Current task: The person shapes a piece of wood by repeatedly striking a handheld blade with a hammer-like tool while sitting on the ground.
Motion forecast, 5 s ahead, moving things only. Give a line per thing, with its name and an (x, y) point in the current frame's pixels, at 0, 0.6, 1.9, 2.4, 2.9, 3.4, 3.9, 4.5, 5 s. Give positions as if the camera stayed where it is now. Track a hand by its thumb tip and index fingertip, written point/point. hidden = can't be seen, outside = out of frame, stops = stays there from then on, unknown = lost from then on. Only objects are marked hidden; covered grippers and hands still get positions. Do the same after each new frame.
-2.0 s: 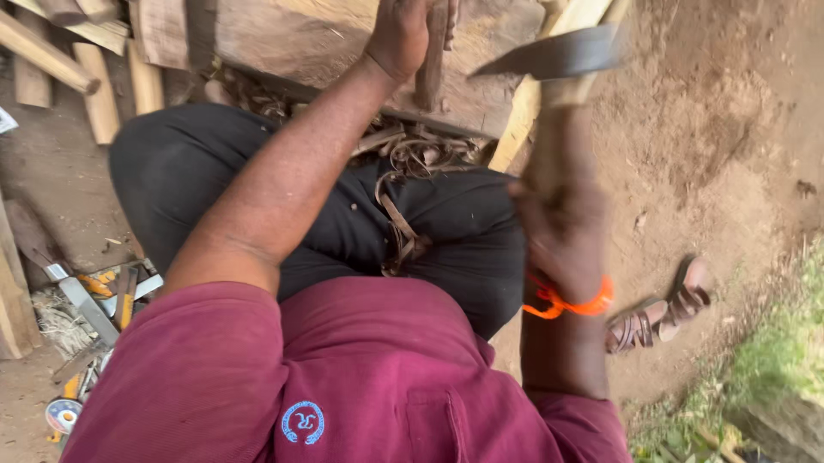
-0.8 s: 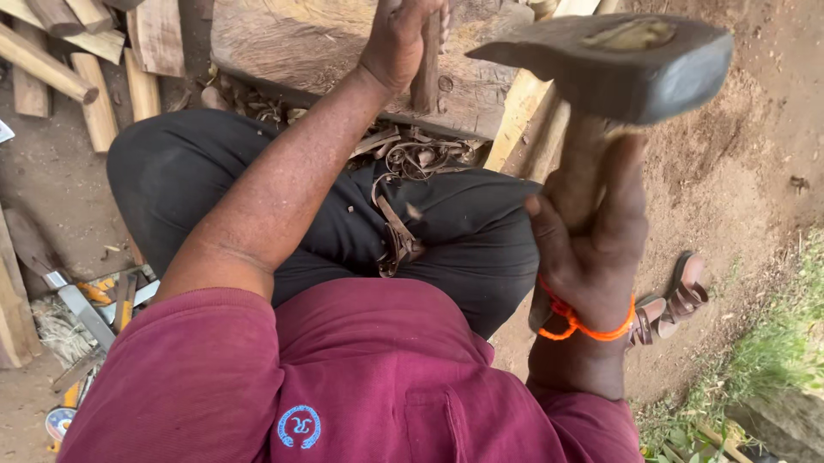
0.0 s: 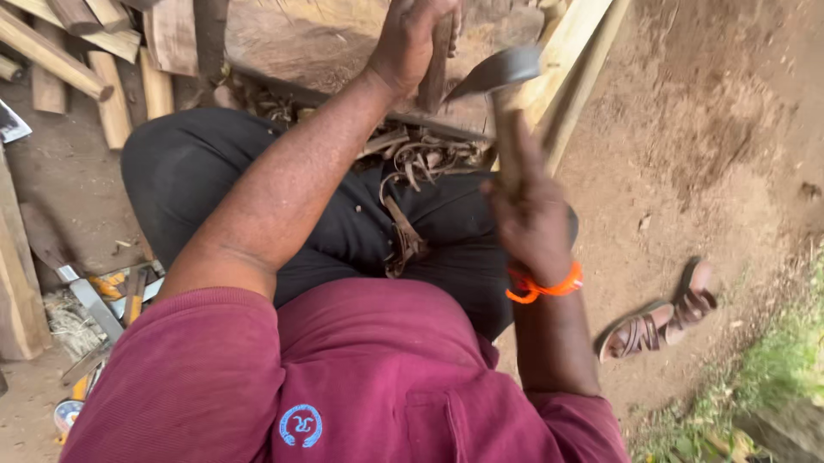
steel adze with wooden handle: (506, 105) (519, 123) (550, 91) (641, 106) (611, 104) (477, 105) (612, 101) (553, 88) (558, 73)
left hand: outside/(445, 26) outside/(446, 6) outside/(473, 19) (473, 1)/(472, 29) outside/(456, 12) outside outside/(451, 8) (441, 1)/(446, 20) (449, 8)/(459, 12)
right hand: (483, 186)/(519, 111) (494, 189)/(534, 121) (507, 177)/(574, 83) (556, 186)/(564, 146) (537, 202)/(594, 132) (469, 184)/(498, 107) (513, 184)/(540, 121) (511, 183)/(554, 108) (522, 175)/(582, 76)

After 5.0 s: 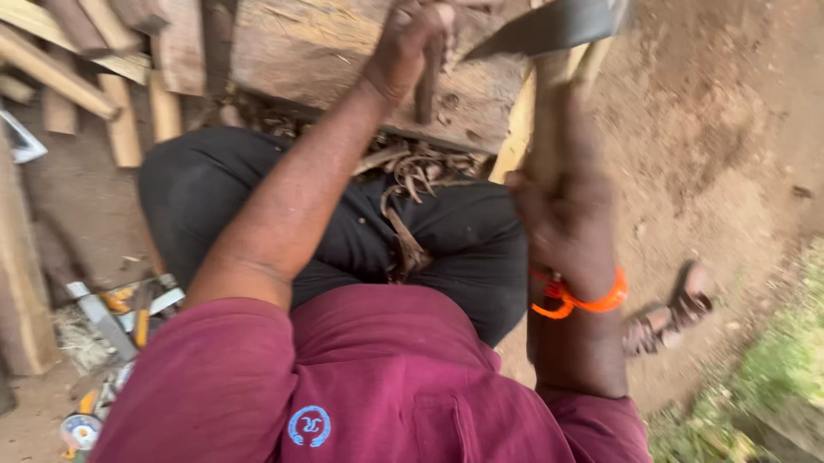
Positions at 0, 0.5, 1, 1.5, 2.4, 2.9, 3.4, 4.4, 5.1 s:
steel adze with wooden handle: (556, 84) (523, 96) (511, 115) (508, 99) (553, 92) (511, 102) (521, 105) (499, 92) (604, 97)
left hand: (450, 22)/(459, 26) (458, 19)/(467, 31) outside/(433, 16) (446, 10)/(449, 26) outside/(431, 11) outside/(438, 17) outside/(438, 23) outside/(437, 28) unknown
right hand: (524, 182)/(580, 87) (503, 184)/(550, 103) (485, 191)/(519, 109) (501, 186)/(532, 108) (510, 185)/(562, 103) (491, 187)/(521, 104) (502, 195)/(538, 111) (502, 177)/(538, 89) (527, 199)/(603, 122)

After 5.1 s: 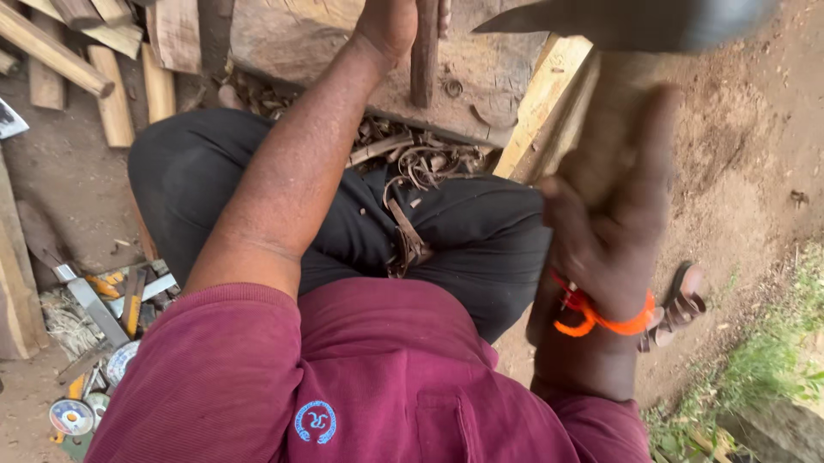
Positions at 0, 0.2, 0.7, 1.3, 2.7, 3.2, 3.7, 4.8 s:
steel adze with wooden handle: (621, 90) (482, 106) (483, 95) (481, 113) (604, 92) (562, 82) (543, 91) (555, 88)
right hand: (533, 193)/(619, 116) (489, 179)/(505, 99) (484, 177)/(508, 92) (469, 182)/(498, 100) (532, 188)/(626, 101) (523, 182)/(582, 99) (506, 181)/(557, 93) (493, 173)/(532, 107)

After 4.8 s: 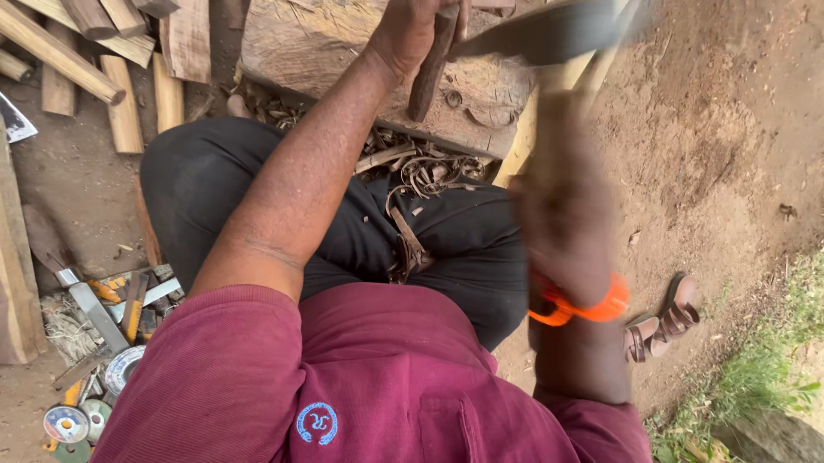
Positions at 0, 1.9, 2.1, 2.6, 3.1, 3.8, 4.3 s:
steel adze with wooden handle: (560, 96) (525, 109) (476, 119) (489, 92) (477, 108) (507, 105) (516, 110)
left hand: outside/(456, 26) outside/(452, 7) outside/(458, 11) (464, 1)/(466, 12) outside/(451, 11) outside/(452, 8) outside/(446, 14)
right hand: (497, 179)/(539, 115) (497, 186)/(536, 112) (481, 188)/(502, 100) (487, 177)/(514, 87) (470, 183)/(498, 98) (487, 193)/(528, 120) (494, 194)/(539, 123)

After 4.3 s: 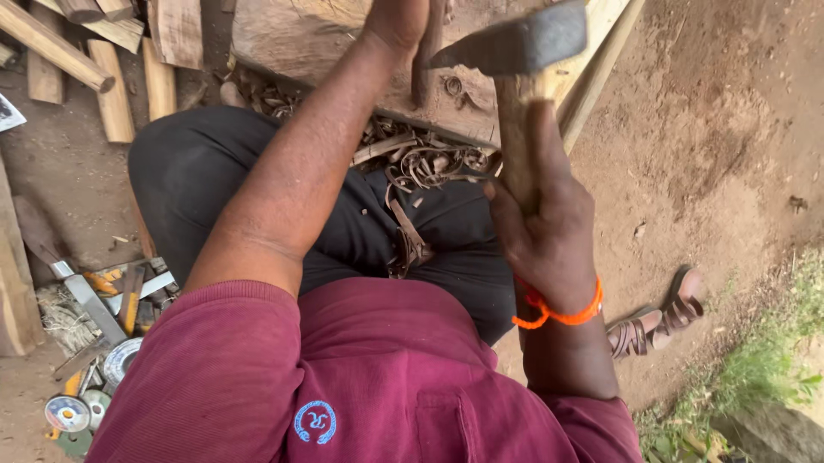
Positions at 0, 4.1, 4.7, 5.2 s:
steel adze with wooden handle: (519, 100) (460, 113) (530, 115) (531, 128)
dark brown wooden stick: (427, 49) (425, 51) (422, 30) (438, 33)
left hand: outside/(447, 0) outside/(454, 1) outside outside
right hand: (495, 186)/(542, 114) (464, 188)/(477, 108) (505, 193)/(549, 124) (505, 195)/(554, 132)

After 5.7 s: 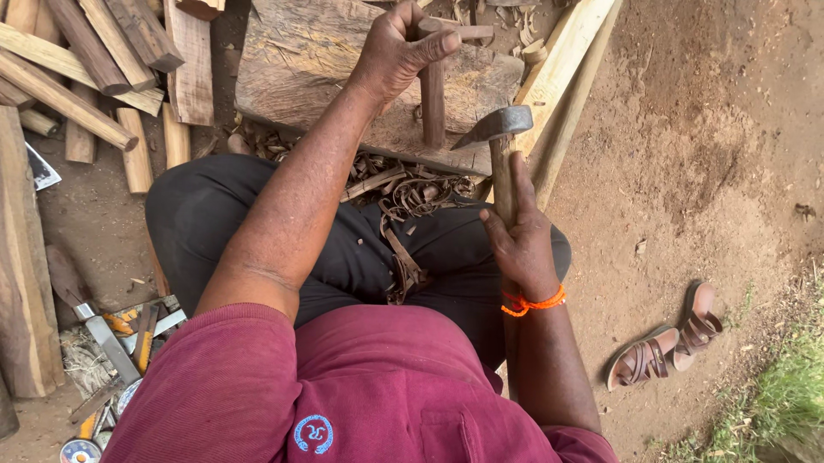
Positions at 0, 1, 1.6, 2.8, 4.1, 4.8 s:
steel adze with wooden handle: (502, 154) (488, 111) (463, 115) (521, 101) (457, 105) (486, 117)
dark brown wooden stick: (433, 87) (427, 90) (418, 91) (415, 84) (406, 88) (415, 87)
left hand: (451, 44)/(438, 34) (443, 34)/(443, 53) (443, 31)/(446, 50) (431, 30)/(439, 38) (424, 26)/(427, 48) (429, 25)/(436, 48)
right hand: (484, 215)/(521, 154) (489, 196)/(512, 110) (465, 195)/(483, 106) (496, 196)/(533, 113) (464, 193)/(476, 100) (469, 200)/(496, 114)

